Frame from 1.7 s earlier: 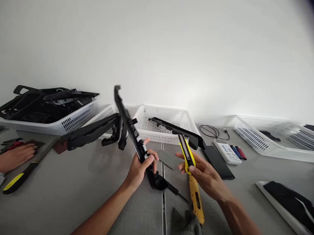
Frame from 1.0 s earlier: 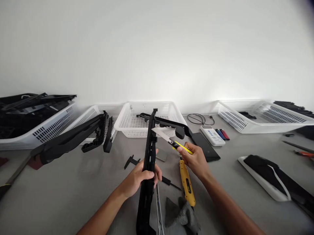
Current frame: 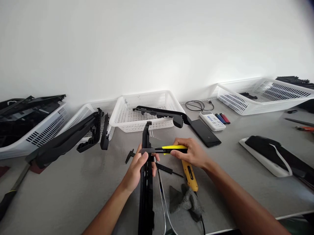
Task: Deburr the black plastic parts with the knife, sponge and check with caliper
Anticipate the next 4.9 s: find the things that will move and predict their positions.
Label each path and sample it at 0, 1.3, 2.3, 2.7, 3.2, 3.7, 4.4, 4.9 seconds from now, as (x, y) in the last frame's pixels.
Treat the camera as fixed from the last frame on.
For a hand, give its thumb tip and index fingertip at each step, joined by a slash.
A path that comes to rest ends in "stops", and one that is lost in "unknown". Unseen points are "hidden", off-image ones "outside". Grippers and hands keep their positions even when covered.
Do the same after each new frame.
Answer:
long black plastic part: (146, 178) (138, 176) (137, 176) (137, 176) (137, 177) (139, 175) stops
yellow and black utility knife: (166, 149) (156, 148) (155, 147) (155, 148) (159, 151) (159, 145) (164, 131) (165, 132)
black smartphone: (205, 133) (201, 130) (206, 121) (202, 125) (202, 129) (204, 131) stops
left hand: (148, 151)/(154, 152) (134, 142)/(140, 137) (134, 142)/(139, 136) (133, 142)/(139, 137) (135, 143)/(139, 138) (136, 142)/(142, 151) (141, 150)/(142, 151) (142, 150)/(143, 150)
right hand: (168, 152)/(174, 155) (196, 132)/(203, 127) (199, 126)/(210, 117) (197, 129)/(207, 121) (194, 127)/(196, 127) (163, 144)/(162, 147) (170, 136)/(169, 137) (173, 133)/(172, 134)

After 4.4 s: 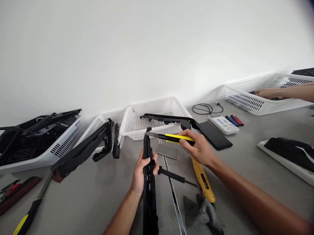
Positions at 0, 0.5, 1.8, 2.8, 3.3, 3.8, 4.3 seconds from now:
yellow and black utility knife: (173, 138) (173, 139) (171, 147) (171, 144) (171, 146) (172, 140) (172, 146)
left hand: (152, 158)/(152, 158) (153, 158)/(154, 158) (146, 151)/(154, 150) (151, 164)/(152, 154) (151, 163)/(153, 155) stops
right hand: (180, 142)/(179, 143) (182, 139)/(181, 140) (178, 150)/(180, 151) (178, 146)/(179, 149) (178, 148)/(179, 151) (178, 142)/(178, 145) (179, 147)/(179, 150)

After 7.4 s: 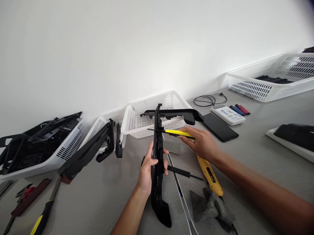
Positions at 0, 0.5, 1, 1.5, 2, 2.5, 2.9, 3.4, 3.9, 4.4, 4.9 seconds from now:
long black plastic part: (158, 159) (153, 158) (154, 157) (153, 151) stops
yellow and black utility knife: (173, 133) (171, 138) (173, 133) (172, 135) (172, 137) (171, 142) (172, 141) (173, 141) (173, 137) stops
left hand: (158, 159)/(158, 140) (155, 158)/(157, 147) (158, 159)/(161, 151) (150, 148)/(158, 160) (143, 146)/(159, 145) (141, 146)/(159, 144) (141, 146)/(158, 144) (140, 146)/(158, 147) (140, 146)/(158, 148) (141, 146)/(158, 149) (141, 146)/(158, 154)
right hand: (180, 136)/(177, 134) (181, 140)/(173, 137) (183, 136)/(176, 132) (183, 138)/(175, 133) (183, 140)/(175, 136) (184, 145)/(174, 141) (184, 145)/(177, 143) (183, 143)/(181, 144) (182, 141)/(183, 143) stops

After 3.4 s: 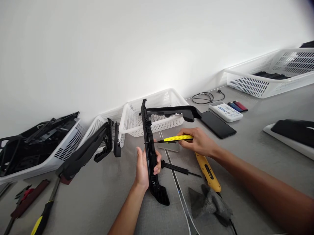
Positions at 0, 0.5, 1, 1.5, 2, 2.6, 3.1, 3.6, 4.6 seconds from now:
yellow and black utility knife: (171, 139) (172, 135) (172, 137) (172, 137) (171, 135) (169, 131) (171, 130) (172, 129) (172, 137)
left hand: (138, 145)/(157, 146) (138, 145)/(156, 146) (139, 145)/(156, 147) (139, 145)/(156, 152) (139, 144)/(156, 149) (141, 145)/(160, 142) (141, 145)/(159, 142) (141, 146)/(159, 142) (139, 145)/(157, 147)
right hand: (181, 141)/(179, 142) (180, 139)/(181, 141) (181, 140)/(182, 142) (181, 139)/(182, 142) (178, 139)/(179, 142) (180, 136)/(173, 130) (182, 135)/(175, 129) (184, 134)/(176, 129) (184, 140)/(183, 143)

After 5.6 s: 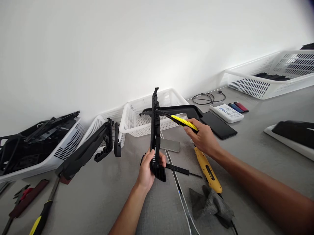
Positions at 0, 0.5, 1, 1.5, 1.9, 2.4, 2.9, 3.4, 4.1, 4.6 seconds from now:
long black plastic part: (156, 135) (150, 135) (151, 135) (151, 135) (151, 135) (150, 134) (147, 133) (146, 132) (146, 131) (146, 129)
yellow and black utility knife: (178, 119) (170, 130) (173, 134) (175, 132) (173, 130) (175, 138) (175, 133) (172, 134) (173, 142) (172, 134)
left hand: (154, 148)/(160, 153) (156, 149)/(156, 151) (158, 151)/(157, 149) (159, 154)/(155, 156) (159, 154)/(158, 148) (157, 152)/(156, 153) (156, 150)/(160, 153) (152, 149)/(159, 152) (157, 152)/(158, 151) (155, 151)/(157, 150)
right hand: (185, 128)/(182, 128) (183, 136)/(171, 129) (183, 139)/(177, 139) (186, 136)/(190, 138) (184, 134)/(176, 131) (187, 139)/(184, 141) (187, 136)/(180, 134) (185, 138)/(177, 136) (186, 144)/(181, 143) (184, 137)/(186, 141)

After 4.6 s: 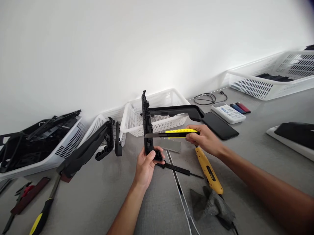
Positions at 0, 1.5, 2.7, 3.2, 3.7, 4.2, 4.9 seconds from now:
left hand: (156, 150)/(158, 150) (155, 154)/(156, 146) (145, 152)/(145, 162) (147, 151)/(149, 145) (149, 150)/(150, 143) (155, 152)/(152, 143) (160, 151)/(154, 142)
right hand: (186, 137)/(188, 140) (190, 138)/(192, 140) (192, 138)/(194, 141) (193, 137)/(193, 140) (192, 137)/(193, 140) (191, 137)/(192, 140) (187, 137)/(188, 140)

